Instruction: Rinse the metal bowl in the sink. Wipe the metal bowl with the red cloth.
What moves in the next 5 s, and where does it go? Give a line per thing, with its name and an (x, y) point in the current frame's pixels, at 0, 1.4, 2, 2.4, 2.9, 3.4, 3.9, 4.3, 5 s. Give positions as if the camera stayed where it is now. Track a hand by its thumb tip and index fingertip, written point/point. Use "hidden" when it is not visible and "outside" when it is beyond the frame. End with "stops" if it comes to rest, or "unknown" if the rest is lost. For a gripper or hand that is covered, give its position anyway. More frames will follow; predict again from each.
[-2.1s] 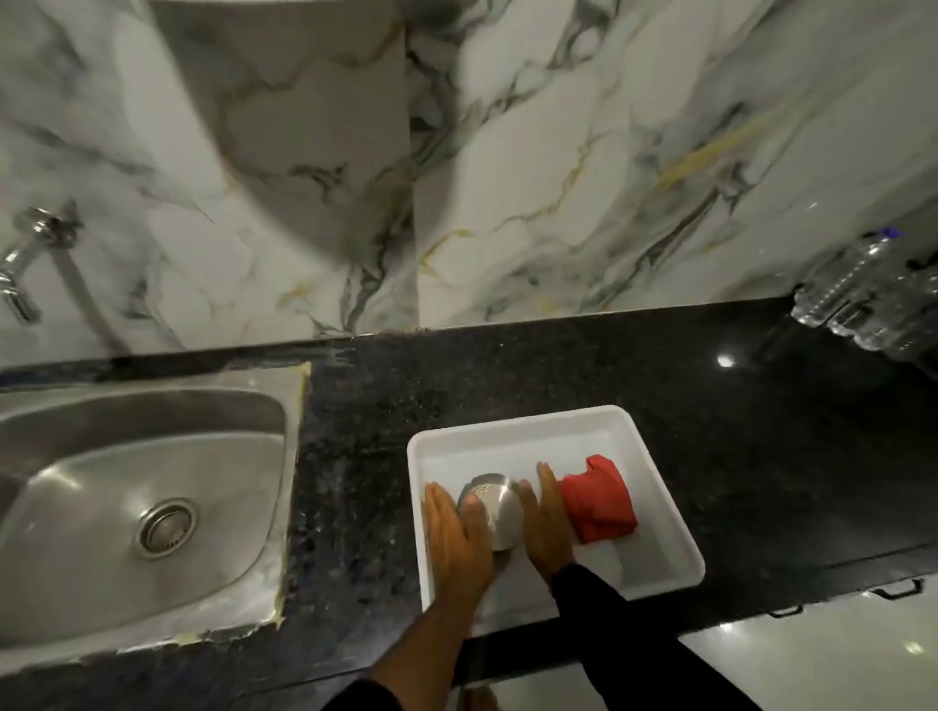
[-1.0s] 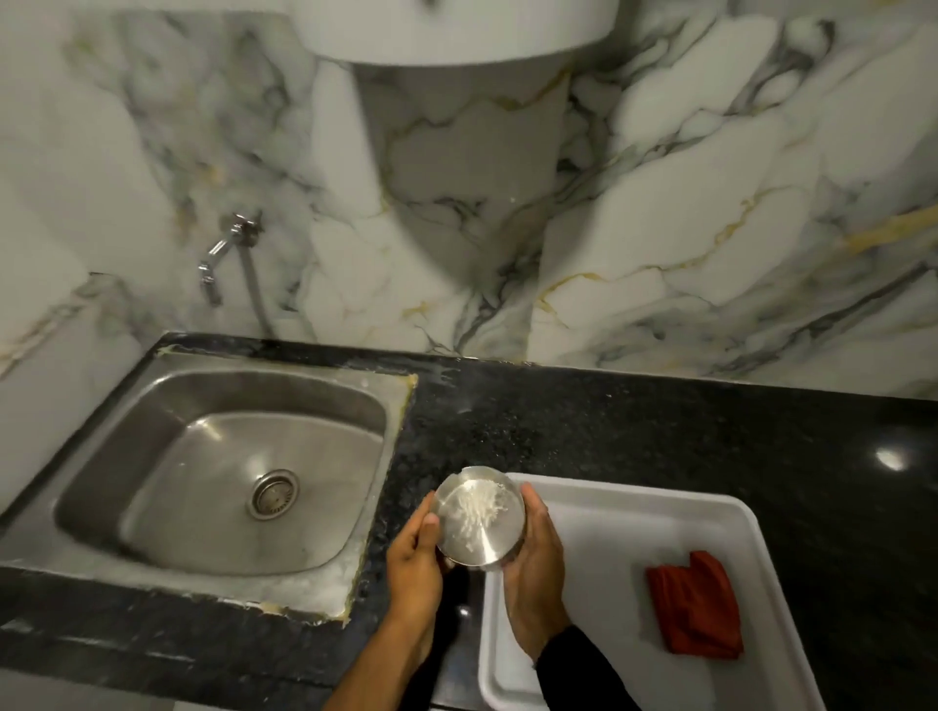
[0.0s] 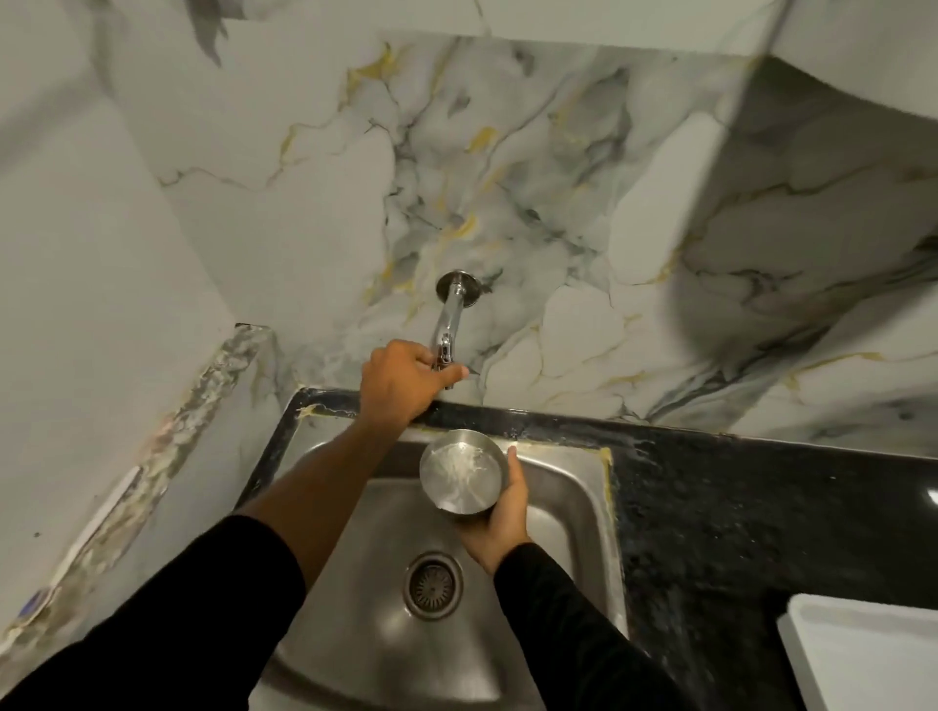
small round metal bowl: (463, 472) (458, 466) (452, 474) (453, 473) (457, 483) (484, 463) (465, 487) (471, 493) (738, 646)
left hand: (467, 365)/(437, 376) (453, 381)/(448, 380) (456, 379)/(449, 381) (456, 380)/(450, 381) (466, 373)/(428, 379) (470, 367)/(427, 368) (469, 366)/(429, 365) (472, 365)/(434, 374) (716, 626)/(706, 596)
right hand: (497, 444)/(455, 458) (486, 446)/(453, 452) (483, 453)/(449, 459) (486, 455)/(455, 459) (487, 455)/(476, 456) (479, 467)/(497, 443) (456, 497)/(473, 468) (466, 501)/(482, 474) (794, 631)/(758, 628)

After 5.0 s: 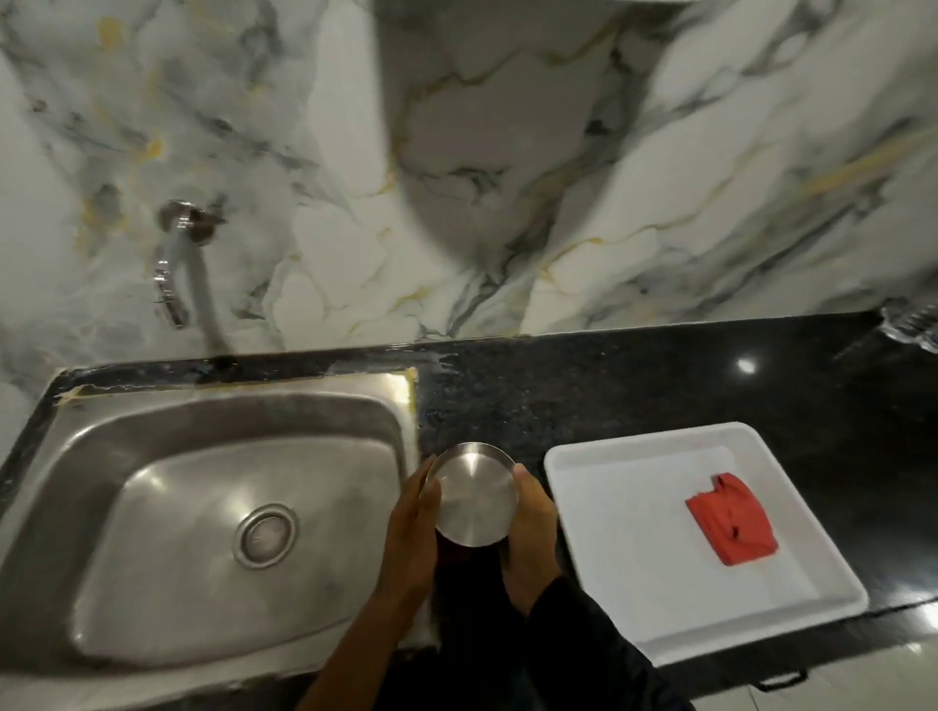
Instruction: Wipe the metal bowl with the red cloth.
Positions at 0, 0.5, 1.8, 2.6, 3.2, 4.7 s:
small round metal bowl: (473, 494) (673, 522) (386, 483) (182, 501) (201, 454) (146, 463)
red cloth: (731, 519) (782, 503) (465, 433) (155, 557) (139, 481) (159, 406)
left hand: (446, 481)/(450, 462) (627, 504)/(641, 484) (335, 472)/(355, 447) (157, 460)/(196, 456) (166, 413)/(197, 426) (109, 425)/(141, 439)
right hand: (519, 470)/(495, 476) (746, 490)/(740, 492) (442, 447)/(447, 439) (203, 522)/(188, 528) (186, 472)/(174, 467) (202, 434)/(176, 423)

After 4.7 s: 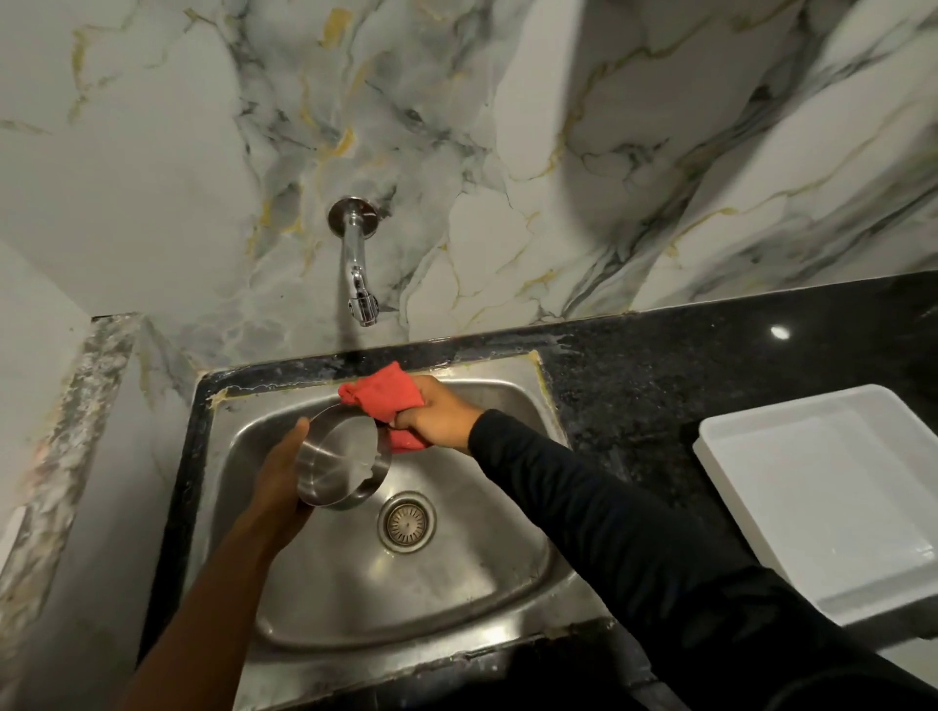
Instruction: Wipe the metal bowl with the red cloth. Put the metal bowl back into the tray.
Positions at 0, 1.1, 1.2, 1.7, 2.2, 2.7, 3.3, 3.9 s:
small round metal bowl: (342, 457) (347, 418) (346, 418) (392, 428) (603, 488) (776, 509) (841, 492) (818, 489)
red cloth: (385, 400) (390, 428) (390, 431) (450, 485) (884, 497) (896, 475) (931, 476) (931, 476)
left hand: (305, 423)/(333, 435) (322, 433)/(331, 432) (321, 435)/(326, 433) (365, 430)/(361, 429) (586, 482)/(565, 472) (761, 503)/(739, 494) (808, 481)/(791, 476) (786, 478)/(792, 488)
right hand: (405, 426)/(380, 417) (388, 434)/(372, 434) (388, 437)/(373, 431) (466, 515)/(448, 483) (909, 479)/(867, 470) (902, 456)/(890, 465) (877, 457)/(850, 466) (842, 468)/(832, 476)

